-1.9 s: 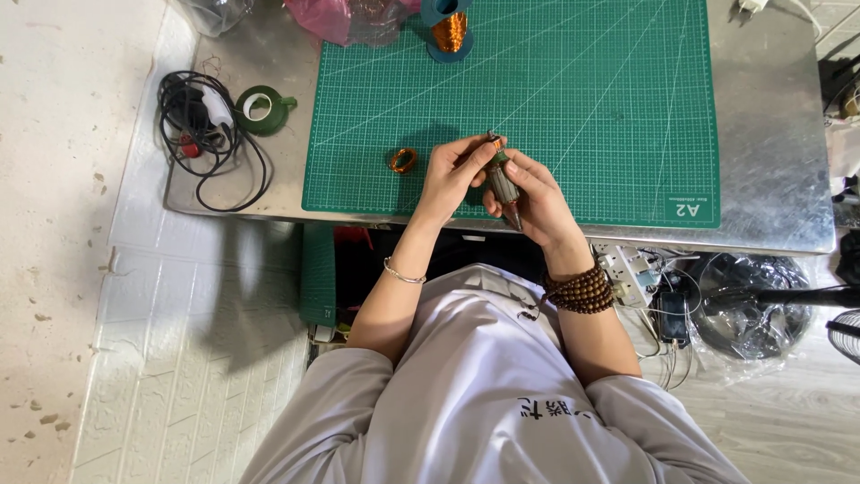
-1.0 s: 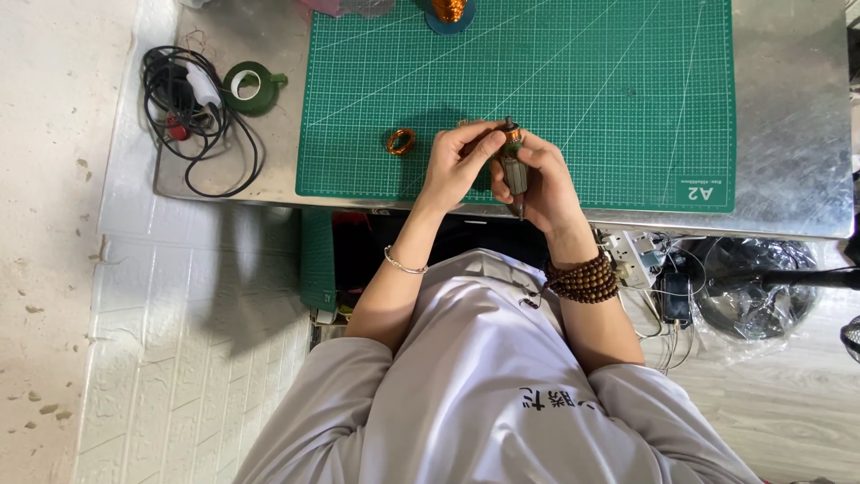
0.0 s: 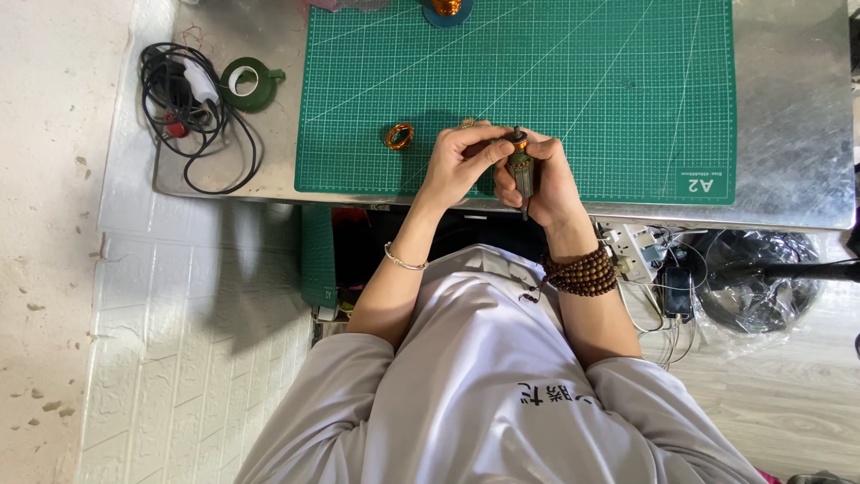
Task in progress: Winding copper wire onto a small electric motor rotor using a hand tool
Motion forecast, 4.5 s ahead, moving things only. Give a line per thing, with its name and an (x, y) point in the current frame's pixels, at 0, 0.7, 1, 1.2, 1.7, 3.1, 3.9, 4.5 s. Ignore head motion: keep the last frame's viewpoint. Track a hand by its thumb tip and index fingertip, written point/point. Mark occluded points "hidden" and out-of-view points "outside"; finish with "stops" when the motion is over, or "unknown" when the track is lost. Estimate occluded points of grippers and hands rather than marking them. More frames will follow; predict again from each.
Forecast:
small motor rotor with copper commutator: (521, 168) (521, 172) (523, 172) (524, 171) (523, 171) (515, 172) (515, 147) (527, 185)
left hand: (517, 145)/(517, 135) (517, 144)/(517, 136) (517, 150)/(517, 135) (522, 156)/(521, 138) (517, 146)/(522, 133) (507, 139)/(518, 126) (508, 138)/(510, 128) (528, 165)/(532, 141)
right hand: (529, 147)/(497, 152) (524, 157)/(490, 144) (528, 156)/(491, 143) (530, 150)/(493, 138) (529, 144)/(495, 157) (520, 139)/(494, 163) (508, 145)/(501, 164) (531, 171)/(494, 148)

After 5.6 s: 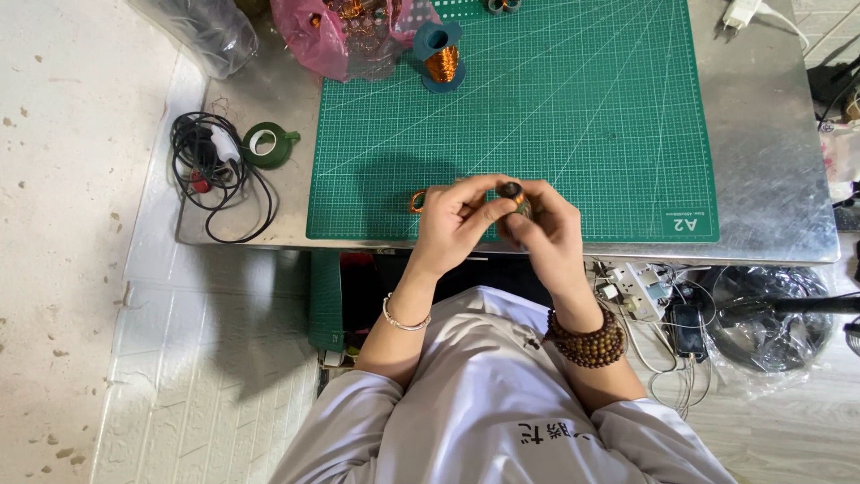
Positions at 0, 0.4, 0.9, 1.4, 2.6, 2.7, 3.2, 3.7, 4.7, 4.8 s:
small motor rotor with copper commutator: (517, 212) (522, 222) (525, 228) (528, 221) (529, 224) (530, 225) (532, 217) (555, 178) (567, 143) (567, 152)
left hand: (513, 205)/(513, 181) (517, 211)/(520, 186) (519, 216)/(520, 196) (519, 236)/(518, 225) (495, 223)/(492, 223) (498, 220)/(494, 221) (512, 198)/(513, 197) (531, 133)/(523, 130) (578, 181)/(569, 174) (560, 166)/(560, 163)
right hand: (509, 216)/(499, 189) (523, 220)/(508, 218) (529, 230)/(499, 204) (532, 218)/(508, 211) (547, 219)/(520, 213) (544, 220)/(524, 216) (550, 212)/(528, 209) (575, 161)/(542, 168) (576, 140)/(566, 146) (576, 147)/(561, 145)

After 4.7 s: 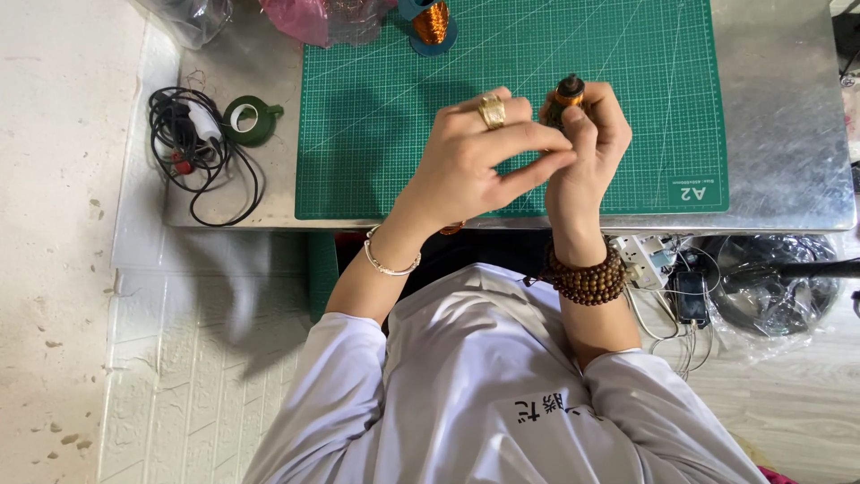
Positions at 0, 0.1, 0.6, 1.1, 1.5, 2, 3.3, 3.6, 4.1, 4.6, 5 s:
small motor rotor with copper commutator: (563, 108) (563, 118) (562, 135) (559, 122) (559, 131) (568, 147) (545, 146) (541, 148) (537, 153) (541, 159) (539, 164)
small coil of copper wire: (451, 227) (451, 227) (451, 227) (451, 227) (451, 227) (407, 264) (351, 134) stops
left hand: (573, 151)/(563, 144) (552, 135)/(552, 131) (482, 64)/(476, 84) (484, 126)/(484, 98) (435, 266)/(437, 261) (421, 272)/(420, 255) (556, 155)/(550, 98) (529, 133)/(528, 124) (520, 132)/(527, 127) (515, 150)/(513, 140) (514, 144)/(516, 138)
right hand: (572, 104)/(561, 111) (573, 112)/(556, 110) (578, 125)/(555, 132) (577, 100)/(556, 107) (577, 107)/(550, 116) (593, 123)/(557, 135) (560, 134)/(542, 144) (556, 135)/(537, 135) (554, 130)/(524, 142) (553, 138)/(529, 150) (557, 142)/(522, 158)

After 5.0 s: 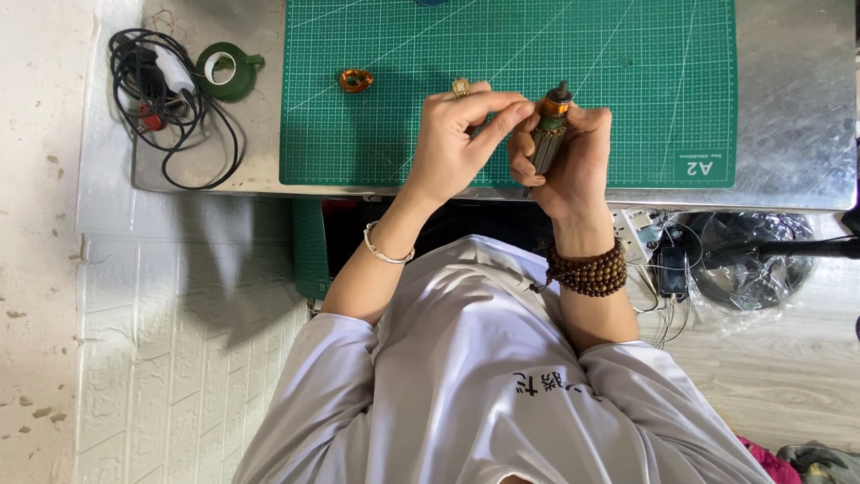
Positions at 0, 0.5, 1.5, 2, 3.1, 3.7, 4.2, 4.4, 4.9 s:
small motor rotor with copper commutator: (550, 132) (535, 128) (541, 135) (544, 131) (527, 147) (528, 122) (524, 128) (524, 130) (519, 137)
left hand: (527, 108)/(528, 102) (517, 103)/(522, 101) (498, 138)/(531, 132) (526, 121)/(518, 118) (521, 120)/(492, 129) (526, 109)/(504, 122) (521, 110)/(501, 126) (522, 107)/(503, 126) (516, 116)/(501, 128)
right hand: (571, 108)/(531, 124) (539, 118)/(526, 111) (552, 118)/(526, 127) (556, 115)/(533, 122) (541, 118)/(503, 124) (541, 107)/(521, 105) (542, 114)/(522, 111) (541, 116)/(520, 114) (541, 116)/(507, 96)

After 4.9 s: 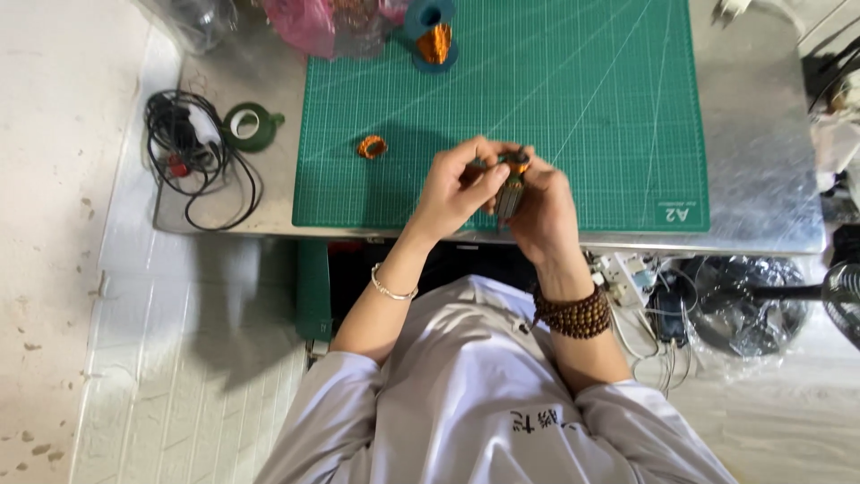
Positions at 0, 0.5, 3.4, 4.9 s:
small motor rotor with copper commutator: (512, 187) (511, 192) (482, 175) (496, 200)
left hand: (508, 169)/(496, 179) (506, 177)/(489, 186) (484, 161)/(462, 175) (483, 187)/(464, 202)
right hand: (530, 169)/(501, 152) (517, 182)/(496, 174) (789, 449)/(694, 415) (481, 207)/(486, 190)

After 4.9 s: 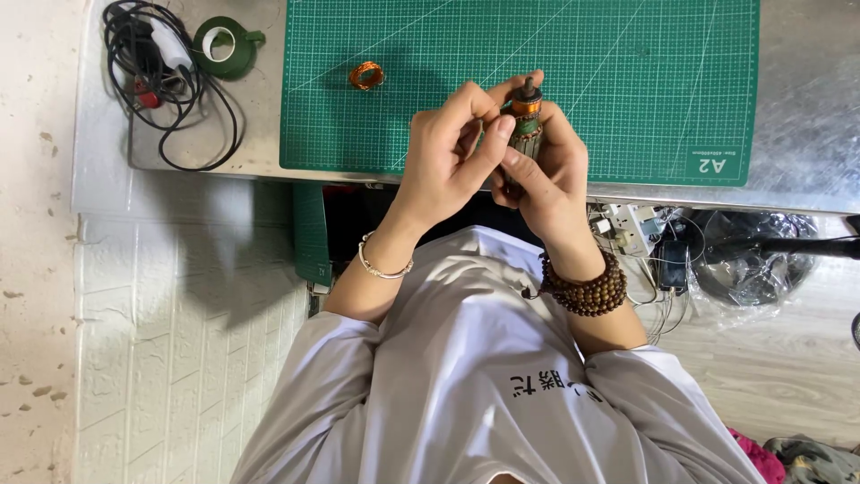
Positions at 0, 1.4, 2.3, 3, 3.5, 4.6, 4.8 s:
small motor rotor with copper commutator: (523, 137) (534, 174) (529, 178) (525, 162) (530, 118) (532, 153) (532, 157)
left hand: (509, 122)/(484, 140) (536, 162)/(522, 161) (521, 164)/(505, 166) (525, 145)/(512, 151) (535, 102)/(515, 115) (530, 139)/(522, 142) (525, 140)/(517, 145)
right hand: (504, 146)/(510, 125) (553, 161)/(506, 161) (550, 168)/(502, 143) (546, 144)/(501, 135) (547, 96)/(524, 108) (555, 131)/(510, 137) (553, 142)/(504, 138)

